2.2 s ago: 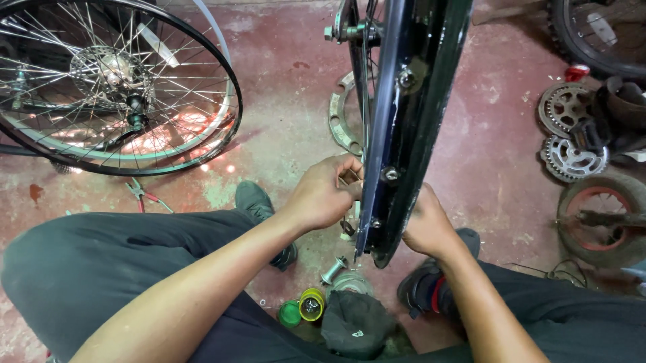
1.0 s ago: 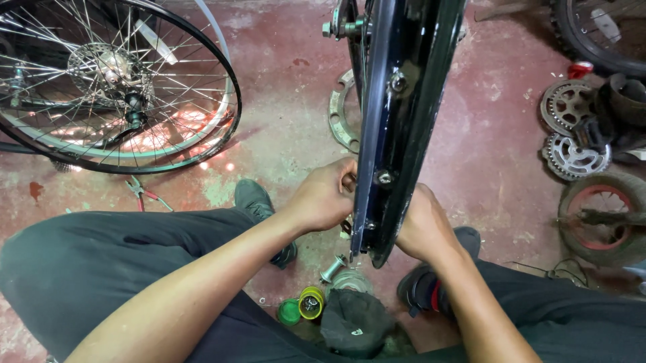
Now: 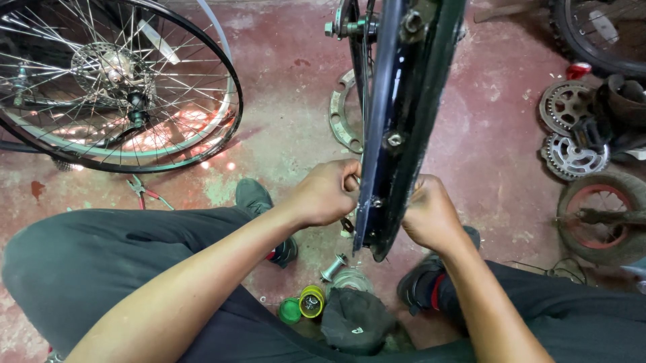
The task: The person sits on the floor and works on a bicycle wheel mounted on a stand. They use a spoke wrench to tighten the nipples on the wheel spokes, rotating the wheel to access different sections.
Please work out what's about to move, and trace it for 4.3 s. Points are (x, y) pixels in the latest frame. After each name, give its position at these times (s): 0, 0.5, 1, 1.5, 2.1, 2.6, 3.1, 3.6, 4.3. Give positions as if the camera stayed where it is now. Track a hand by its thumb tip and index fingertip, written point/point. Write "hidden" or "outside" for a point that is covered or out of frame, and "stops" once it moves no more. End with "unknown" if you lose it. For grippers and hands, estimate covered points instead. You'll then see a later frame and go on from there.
black bicycle wheel with deep rim: (397, 101) (385, 107) (384, 109) (375, 113) (394, 116) (403, 115) (407, 115) (415, 115) (415, 115)
left hand: (351, 198)/(362, 190) (365, 193)/(358, 186) (362, 187)/(358, 184) (359, 186)/(356, 183) (359, 164)/(359, 179) (348, 141)/(344, 161) (341, 155)/(340, 168) (340, 196)/(345, 184) (349, 201)/(353, 193)
right hand: (381, 205)/(392, 209) (371, 207)/(378, 210) (374, 209)/(378, 204) (399, 184)/(400, 170) (408, 184)/(402, 173) (402, 182)/(408, 190) (401, 188)/(411, 197) (401, 192)/(407, 194) (404, 201)/(401, 191)

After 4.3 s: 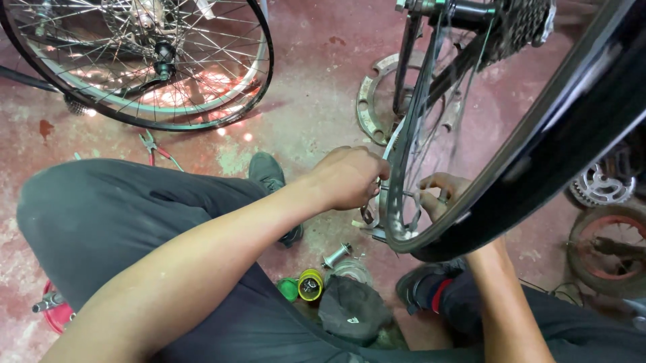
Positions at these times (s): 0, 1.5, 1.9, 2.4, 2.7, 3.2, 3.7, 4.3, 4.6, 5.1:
black bicycle wheel with deep rim: (474, 111) (474, 111) (474, 111) (474, 111) (474, 111) (474, 111) (474, 111) (474, 111) (459, 132) (467, 128)
left hand: (373, 189)/(377, 182) (369, 180)/(373, 173) (366, 181)/(372, 173) (366, 183)/(371, 172) (366, 185)/(369, 174) (366, 183)/(371, 172) (370, 172)/(375, 163) (371, 168)/(372, 167) (375, 172)/(394, 181) (359, 142)/(377, 144)
right hand: (428, 198)/(426, 189) (419, 190)/(423, 185) (427, 182)/(426, 179) (424, 183)/(425, 181) (427, 182)/(426, 178) (428, 181)/(426, 179) (431, 183)/(432, 173) (442, 187)/(445, 198) (441, 184)/(444, 197) (440, 194)/(447, 204)

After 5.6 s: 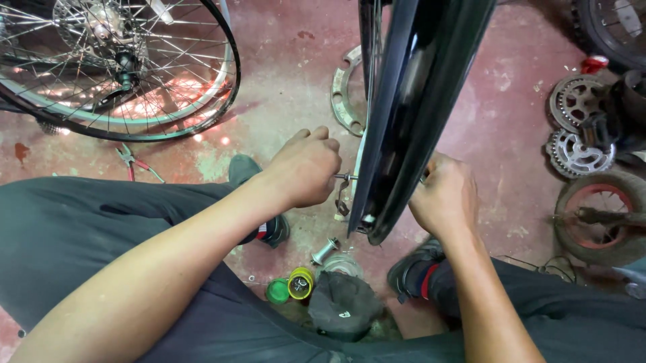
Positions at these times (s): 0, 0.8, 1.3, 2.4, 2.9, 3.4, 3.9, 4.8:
black bicycle wheel with deep rim: (414, 96) (414, 96) (414, 96) (404, 89) (438, 86) (418, 85) (409, 85) (409, 98)
left hand: (331, 176)/(329, 173) (335, 170)/(336, 167) (337, 173)/(339, 163) (371, 122)/(380, 116) (354, 144)/(362, 141) (369, 126)/(371, 129) (359, 118)/(359, 124) (345, 139)/(342, 134)
right hand: (409, 175)/(417, 188) (411, 177)/(416, 188) (419, 181)/(420, 186) (432, 142)/(422, 137) (471, 100)/(462, 109) (420, 133)/(417, 142) (432, 146)/(430, 123) (412, 178)/(424, 151)

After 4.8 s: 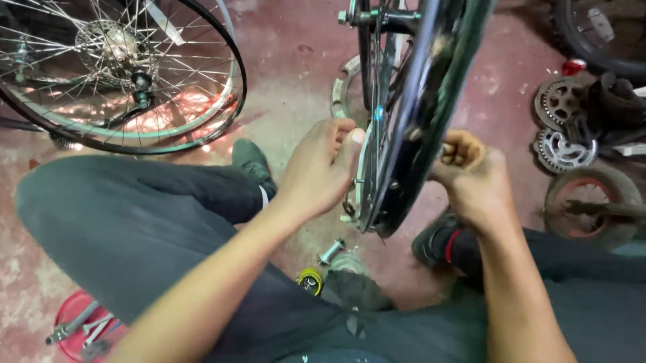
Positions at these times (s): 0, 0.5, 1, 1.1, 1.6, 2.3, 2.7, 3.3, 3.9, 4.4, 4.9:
black bicycle wheel with deep rim: (414, 101) (419, 109) (409, 105) (405, 104) (394, 106) (403, 107) (400, 108) (409, 109) (404, 109) (402, 109) (395, 109)
left hand: (359, 141)/(354, 138) (371, 163)/(373, 167) (343, 122)/(352, 141) (342, 126)/(348, 143) (356, 142)/(357, 153) (362, 160)/(366, 158) (365, 155)/(371, 166) (355, 126)/(366, 146) (364, 136)/(365, 154) stops
right hand: (417, 174)/(426, 150) (401, 179)/(411, 164) (409, 158)/(411, 145) (415, 152)/(415, 140) (418, 156)/(424, 140) (421, 198)/(416, 202) (415, 194)/(421, 201) (421, 194)/(425, 194) (417, 200)/(418, 205) (417, 203)/(414, 211) (414, 181)/(423, 196)

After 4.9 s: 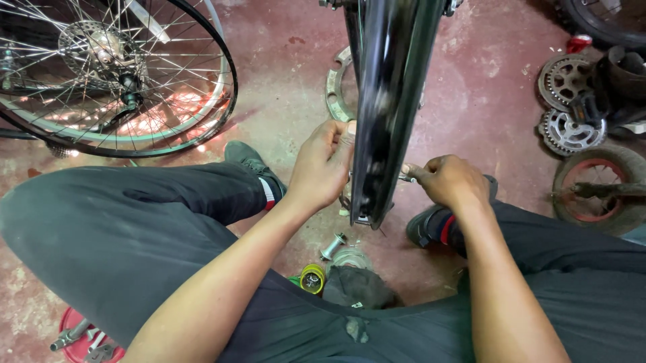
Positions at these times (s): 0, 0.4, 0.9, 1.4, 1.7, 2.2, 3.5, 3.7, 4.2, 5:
black bicycle wheel with deep rim: (389, 96) (389, 96) (384, 94) (387, 95) (387, 96) (397, 96) (416, 84) (415, 81) (416, 79) (410, 80)
round silver spoke wrench: hidden hidden hidden (431, 144) (426, 144) (424, 138) (415, 127) (420, 123) (424, 118) (422, 126)
left hand: (358, 127)/(360, 141) (356, 123)/(360, 139) (353, 129)/(363, 148) (353, 132)/(362, 155) (342, 117)/(356, 153) (347, 122)/(356, 132) (343, 102)/(352, 107) (346, 98)/(357, 100) stops
right hand: (415, 171)/(424, 186) (409, 191)/(421, 196) (427, 152)/(426, 162) (426, 151)/(412, 135) (425, 143)/(413, 132) (419, 155)/(408, 124) (412, 143)/(413, 108) (416, 138)/(420, 105) (422, 138)/(420, 101) (426, 145)/(414, 104)

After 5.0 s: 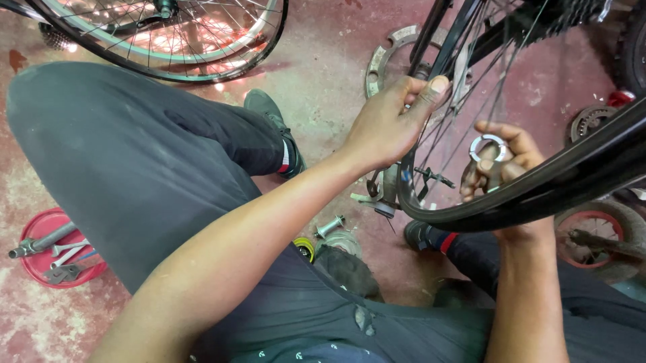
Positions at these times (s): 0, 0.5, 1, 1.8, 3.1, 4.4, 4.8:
round silver spoke wrench: (488, 148) (488, 146) (485, 148) (481, 150) (479, 150) (468, 144) (468, 146)
left hand: (438, 92)/(429, 99) (453, 85)/(458, 101) (453, 91)/(462, 96) (457, 104)/(468, 106) (431, 103)/(423, 123) (432, 105)/(429, 112) (425, 108)/(427, 113)
right hand: (486, 167)/(486, 124) (483, 163)/(485, 125) (478, 163)/(482, 129) (476, 166)/(478, 130) (473, 166)/(474, 132) (463, 159)/(472, 128) (464, 158)/(468, 133)

